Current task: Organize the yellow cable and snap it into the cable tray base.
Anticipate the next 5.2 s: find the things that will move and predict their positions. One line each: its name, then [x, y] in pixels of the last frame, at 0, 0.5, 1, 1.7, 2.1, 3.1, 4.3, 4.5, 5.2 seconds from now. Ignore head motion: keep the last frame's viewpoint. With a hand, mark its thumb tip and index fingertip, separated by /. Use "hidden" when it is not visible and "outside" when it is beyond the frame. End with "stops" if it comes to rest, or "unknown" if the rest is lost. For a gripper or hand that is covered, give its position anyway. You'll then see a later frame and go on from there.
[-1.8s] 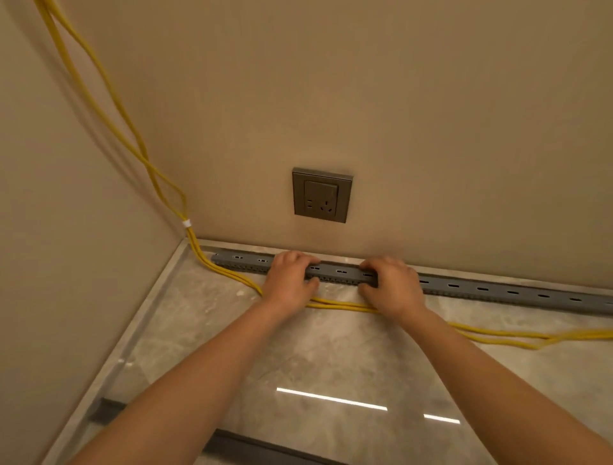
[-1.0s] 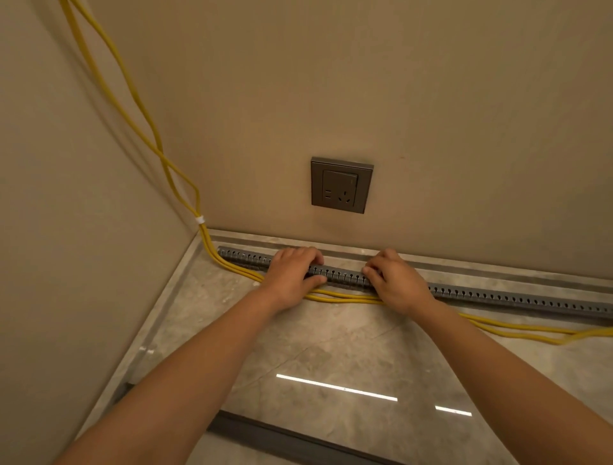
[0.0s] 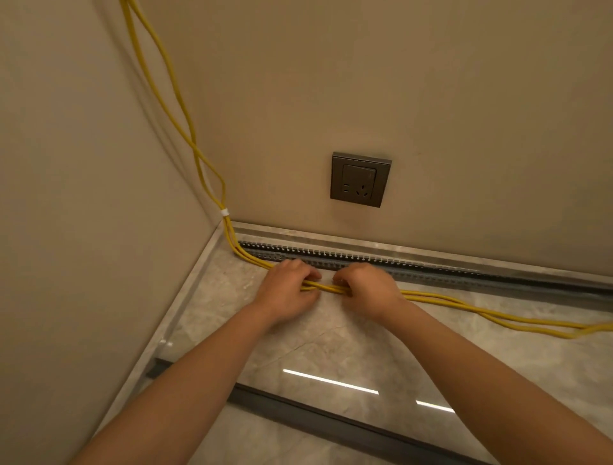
yellow cable bundle: [328, 288] [308, 243] [302, 244] [295, 251] [292, 251] [348, 253] [385, 258] [391, 263] [413, 262]
left hand: [320, 289]/[320, 275] [297, 243]/[295, 249] [290, 244]/[293, 235] [262, 266]/[274, 250] [268, 265]/[259, 244] [338, 258]/[340, 247] [338, 255]/[338, 254] [358, 258]/[361, 255] [379, 263]/[391, 251]
right hand: [347, 294]/[337, 285] [326, 239]/[328, 239] [325, 246]/[319, 246] [325, 252]/[314, 252] [322, 253]/[311, 251] [359, 251]/[355, 251] [395, 255]/[407, 259] [396, 257]/[402, 258] [410, 260]/[404, 260]

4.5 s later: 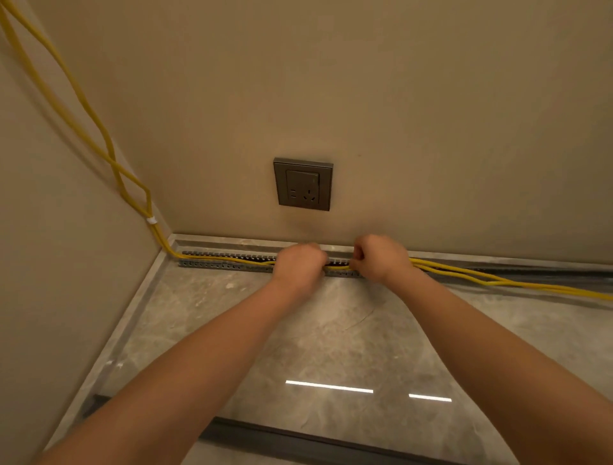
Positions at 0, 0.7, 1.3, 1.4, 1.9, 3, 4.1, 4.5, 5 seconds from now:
yellow cable bundle: [340, 268] [357, 264] [367, 264] [371, 267] [394, 268] [443, 266] [471, 268] [487, 268] [494, 269]
left hand: [315, 262]/[319, 259] [336, 266]/[347, 252] [354, 268]/[353, 262] [348, 267]/[350, 262] [343, 274]/[350, 268] [398, 266]/[401, 264] [456, 270]/[454, 266] stops
right hand: [353, 259]/[358, 259] [366, 260]/[361, 260] [370, 263]/[369, 261] [377, 266]/[383, 264] [411, 263]/[425, 266] [469, 270]/[474, 269] [488, 264]/[473, 265] [498, 273]/[501, 265] [517, 269]/[522, 277]

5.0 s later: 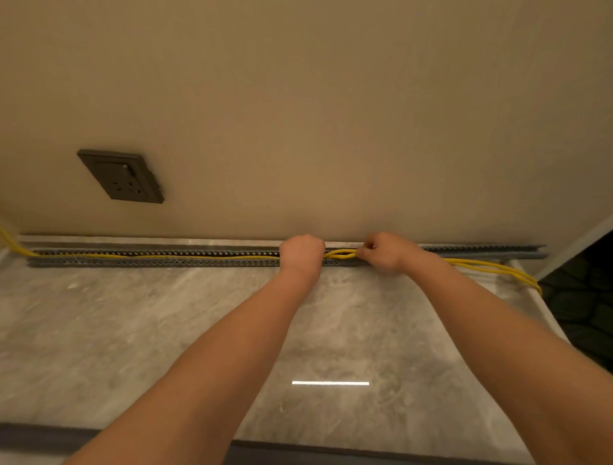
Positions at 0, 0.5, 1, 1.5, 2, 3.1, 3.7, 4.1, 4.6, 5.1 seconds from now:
yellow cable bundle: [340, 253] [344, 250] [303, 257] [319, 258] [397, 252] [363, 258] [369, 258] [376, 256] [370, 257] [378, 257]
left hand: [301, 253]/[309, 253] [305, 251]/[309, 251] [357, 253]/[357, 253] [358, 252]/[358, 251] [360, 256]/[364, 256] [399, 254]/[400, 252] [405, 255]/[408, 255] [442, 249]/[434, 249] [438, 253]/[434, 249] [436, 253]/[431, 250]
right hand: [358, 252]/[367, 259] [367, 244]/[363, 245] [381, 247]/[370, 251] [389, 250]/[397, 249] [426, 248]/[423, 252] [436, 247]/[460, 249] [459, 244]/[456, 249] [460, 250]/[463, 253] [486, 258]/[482, 254] [500, 244]/[509, 260]

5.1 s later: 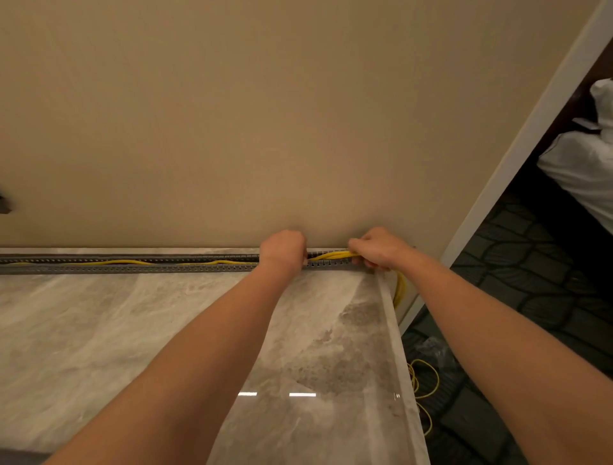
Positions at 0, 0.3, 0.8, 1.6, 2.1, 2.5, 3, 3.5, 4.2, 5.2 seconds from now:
yellow cable bundle: [225, 262] [225, 262] [228, 262] [236, 262] [234, 262] [233, 262] [236, 261] [235, 262] [233, 262] [129, 262]
left hand: [300, 258]/[301, 254] [294, 257]/[299, 255] [327, 257]/[320, 253] [346, 252]/[349, 253] [345, 253]/[356, 254] [345, 251]/[354, 255] [347, 252]/[351, 254] [344, 254]/[352, 257] [344, 256]/[345, 255] [314, 265]/[330, 250]
right hand: [352, 247]/[358, 264] [354, 248]/[359, 250] [356, 249]/[360, 249] [391, 260]/[390, 247] [410, 249]/[398, 246] [408, 255]/[406, 251] [411, 256]/[405, 250] [410, 256]/[410, 249] [392, 249]/[392, 250] [365, 268]/[363, 254]

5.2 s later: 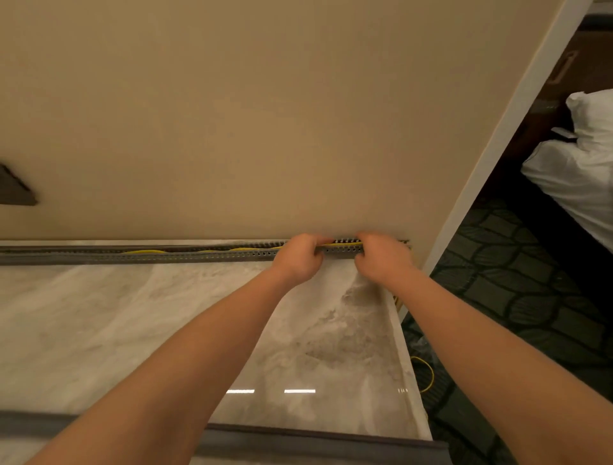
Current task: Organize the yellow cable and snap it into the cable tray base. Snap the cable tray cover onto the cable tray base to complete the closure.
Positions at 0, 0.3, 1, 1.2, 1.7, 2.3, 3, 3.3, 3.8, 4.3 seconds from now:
gray slotted cable tray base: [158, 255] [174, 258] stops
long gray cable tray cover: [216, 439] [216, 439] [216, 439] [109, 423] [113, 404] [180, 284] [201, 248] [167, 251] [186, 251] [185, 249]
left hand: [315, 252]/[329, 239] [264, 277]/[275, 267] [77, 414]/[100, 401] [46, 451]/[80, 414] [42, 430]/[69, 397] [151, 293]/[153, 277] [186, 250]/[186, 241] [226, 253]/[223, 239] [316, 244]/[313, 233] [316, 244]/[312, 239]
right hand: [362, 253]/[359, 242] [298, 275]/[293, 258] [103, 431]/[125, 404] [112, 457]/[123, 415] [89, 445]/[113, 413] [211, 296]/[216, 278] [278, 248]/[272, 242] [275, 250]/[270, 242] [349, 247]/[347, 232] [392, 247]/[386, 229]

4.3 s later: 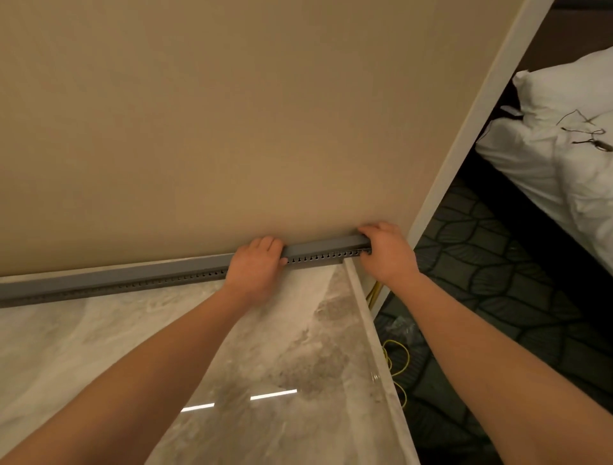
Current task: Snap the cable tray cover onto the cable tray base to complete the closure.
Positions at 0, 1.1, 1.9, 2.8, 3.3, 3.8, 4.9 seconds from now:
gray slotted cable tray base: [120, 288] [126, 293] [124, 299] stops
long gray cable tray cover: [129, 275] [135, 275] [132, 281] [137, 282] [131, 284] [135, 286] [112, 277]
left hand: [285, 255]/[279, 249] [338, 256]/[330, 254] [332, 282]/[339, 259] [330, 278]/[341, 255] [332, 288]/[342, 264] [345, 274]/[340, 257] [183, 310]/[182, 271]
right hand: [366, 251]/[358, 231] [362, 269]/[361, 252] [362, 271]/[366, 264] [363, 265]/[357, 255] [362, 287]/[359, 271] [363, 282]/[365, 279] [223, 302]/[224, 285]

